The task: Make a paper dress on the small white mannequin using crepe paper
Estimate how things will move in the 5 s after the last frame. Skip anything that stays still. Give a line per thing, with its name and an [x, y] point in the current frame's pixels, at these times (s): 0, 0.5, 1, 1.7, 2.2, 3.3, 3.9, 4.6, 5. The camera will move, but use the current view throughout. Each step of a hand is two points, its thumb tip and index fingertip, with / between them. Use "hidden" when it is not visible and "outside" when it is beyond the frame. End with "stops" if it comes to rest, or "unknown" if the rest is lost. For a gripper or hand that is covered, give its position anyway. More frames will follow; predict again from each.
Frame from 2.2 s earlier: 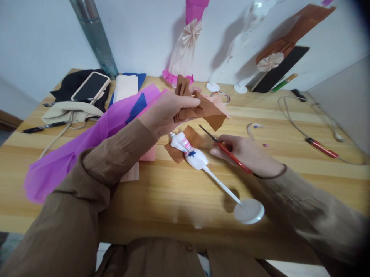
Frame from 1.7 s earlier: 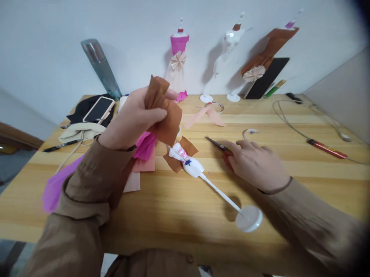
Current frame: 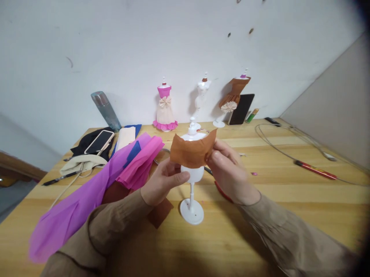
small white mannequin on a stand: [193, 173] [194, 175] [191, 174] [193, 178] [190, 175] [195, 177] [191, 176] [185, 175] [187, 176]
small brown crepe paper piece: [193, 151] [192, 152] [192, 153] [193, 159] [190, 157] [194, 165] [191, 159] [186, 155] [187, 157]
left hand: [195, 175]/[200, 165] [197, 168]/[198, 161] [189, 157]/[195, 147] [187, 164]/[176, 146] [180, 161]/[175, 158] [196, 185]/[180, 139] [183, 161]/[183, 137] [181, 155]/[183, 145] [180, 155]/[181, 150]
right hand: [211, 152]/[198, 145] [201, 156]/[196, 145] [198, 158]/[195, 145] [210, 154]/[210, 158] [205, 149]/[205, 144] [204, 145]/[206, 140] [199, 148]/[202, 141] [193, 154]/[199, 146] [194, 153]/[199, 148]

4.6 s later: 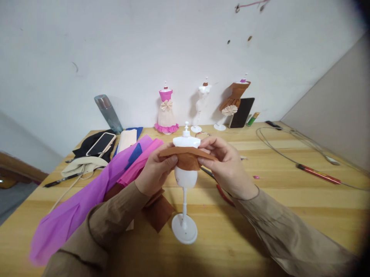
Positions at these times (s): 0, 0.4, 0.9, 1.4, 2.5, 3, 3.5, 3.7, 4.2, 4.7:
small white mannequin on a stand: [186, 177] [189, 179] [188, 183] [190, 189] [192, 204] [231, 247] [195, 196] [188, 189] [180, 180] [185, 181]
small brown crepe paper piece: [187, 158] [188, 159] [188, 164] [189, 171] [196, 192] [224, 222] [192, 168] [188, 164] [181, 159] [182, 158]
left hand: [182, 157]/[184, 148] [181, 157]/[183, 153] [181, 167]/[181, 161] [184, 171]/[184, 161] [186, 180]/[189, 182] unknown
right hand: [195, 156]/[201, 149] [195, 155]/[200, 150] [193, 158]/[199, 155] [194, 163]/[199, 162] [186, 181]/[186, 163] [191, 183]/[191, 177] [197, 164]/[186, 158] [196, 161]/[194, 155] [195, 168]/[199, 158] [199, 163]/[202, 151]

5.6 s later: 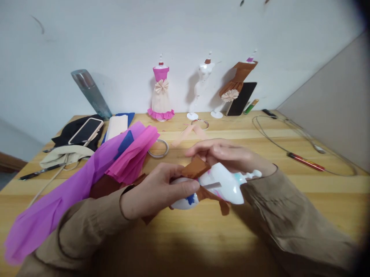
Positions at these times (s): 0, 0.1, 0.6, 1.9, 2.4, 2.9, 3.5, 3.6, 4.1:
small white mannequin on a stand: [186, 200] [187, 205] [186, 202] [186, 200] [187, 191] [183, 185] [182, 185] [182, 185] [184, 196]
small brown crepe paper piece: [198, 171] [200, 171] [201, 174] [202, 185] [202, 182] [200, 183] [203, 179] [203, 180] [204, 187]
left hand: [212, 185]/[203, 197] [213, 189]/[201, 202] [214, 188]/[209, 198] [206, 188]/[198, 197] [202, 187]/[197, 193] [195, 192]/[194, 192] [202, 192]/[194, 193] [202, 193]/[194, 194] [206, 198]/[196, 196]
right hand: [206, 148]/[186, 154] [207, 160]/[189, 158] [209, 170]/[213, 171] [208, 192]/[199, 199] [208, 186]/[194, 183] [209, 186]/[194, 187] [213, 177]/[192, 159] [217, 171]/[197, 154] [219, 167]/[215, 171]

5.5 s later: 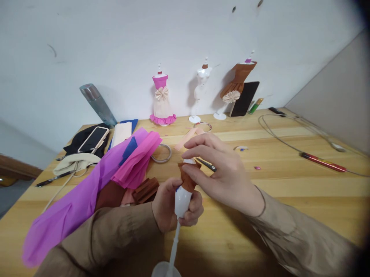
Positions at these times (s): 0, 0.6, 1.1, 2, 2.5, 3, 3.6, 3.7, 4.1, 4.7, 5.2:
small white mannequin on a stand: [183, 202] [172, 213] [167, 220] [176, 200] [182, 183] [188, 186] [188, 187] [187, 188] [187, 189] [184, 191] [185, 187]
small brown crepe paper piece: [188, 178] [180, 189] [171, 198] [182, 172] [182, 160] [185, 166] [185, 167] [185, 167] [185, 168] [197, 164] [194, 160]
left hand: [184, 178]/[191, 206] [179, 186]/[216, 210] [178, 205]/[205, 231] [176, 172]/[197, 190] [185, 163]/[187, 166] [177, 160]/[196, 158] [182, 159]/[194, 160] [182, 160]/[193, 160] [182, 160]/[193, 166] [168, 151]/[195, 163] [196, 178]/[195, 165]
right hand: [189, 162]/[183, 163] [207, 152]/[200, 151] [190, 174]/[189, 182] [205, 159]/[202, 158] [201, 152]/[196, 143] [197, 156]/[189, 149] [197, 154]/[191, 152] [197, 154]/[194, 155] [197, 153]/[198, 160] [201, 149]/[199, 152] [190, 162]/[186, 142]

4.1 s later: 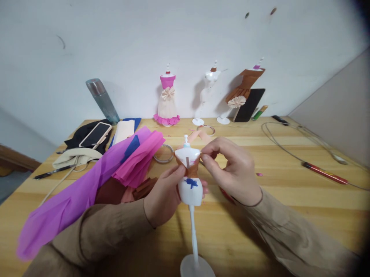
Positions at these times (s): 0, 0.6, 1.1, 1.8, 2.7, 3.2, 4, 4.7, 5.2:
small white mannequin on a stand: [191, 191] [189, 193] [190, 189] [178, 189] [188, 189] [188, 190] [188, 190] [179, 206] [163, 213]
small brown crepe paper piece: [190, 169] [203, 166] [200, 161] [197, 163] [195, 161] [191, 163] [182, 165] [189, 169] [181, 185]
left hand: [187, 161]/[197, 168] [175, 151]/[200, 165] [203, 180]/[200, 167] [177, 152]/[198, 165] [192, 168]/[192, 169] [192, 169]/[195, 167] [192, 172]/[198, 174] [182, 166]/[197, 180] [167, 169]/[193, 207]
right hand: [204, 154]/[205, 162] [208, 151]/[206, 154] [196, 163]/[192, 143] [199, 161]/[189, 147] [194, 165]/[193, 153] [193, 168]/[188, 149] [181, 193]/[175, 154] [185, 205]/[160, 206] [208, 190]/[179, 143]

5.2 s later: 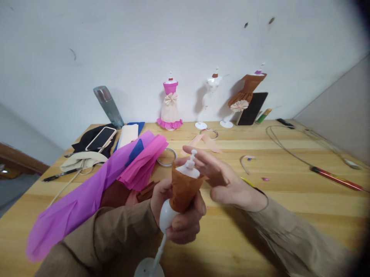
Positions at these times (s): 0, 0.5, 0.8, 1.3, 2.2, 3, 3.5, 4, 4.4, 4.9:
small white mannequin on a stand: [168, 215] [188, 189] [190, 187] [188, 184] [188, 183] [192, 190] [189, 185] [188, 184] [187, 188] [191, 193]
small brown crepe paper piece: [185, 189] [202, 165] [201, 165] [195, 157] [194, 158] [199, 163] [194, 157] [189, 155] [188, 159] [194, 164]
left hand: [171, 172]/[198, 210] [186, 159]/[200, 178] [206, 180]/[202, 176] [194, 167]/[197, 169] [193, 168]/[193, 170] [197, 177]/[199, 173] [192, 170]/[194, 168] [186, 165]/[193, 169] [179, 161]/[195, 176] [183, 164]/[198, 175]
right hand: [211, 193]/[183, 147] [201, 167]/[200, 138] [199, 163]/[198, 139] [207, 156]/[207, 153] [210, 151]/[212, 173] [214, 140]/[213, 159] [212, 149]/[205, 172] [200, 156]/[209, 178] [194, 162]/[197, 176] [195, 166]/[196, 174]

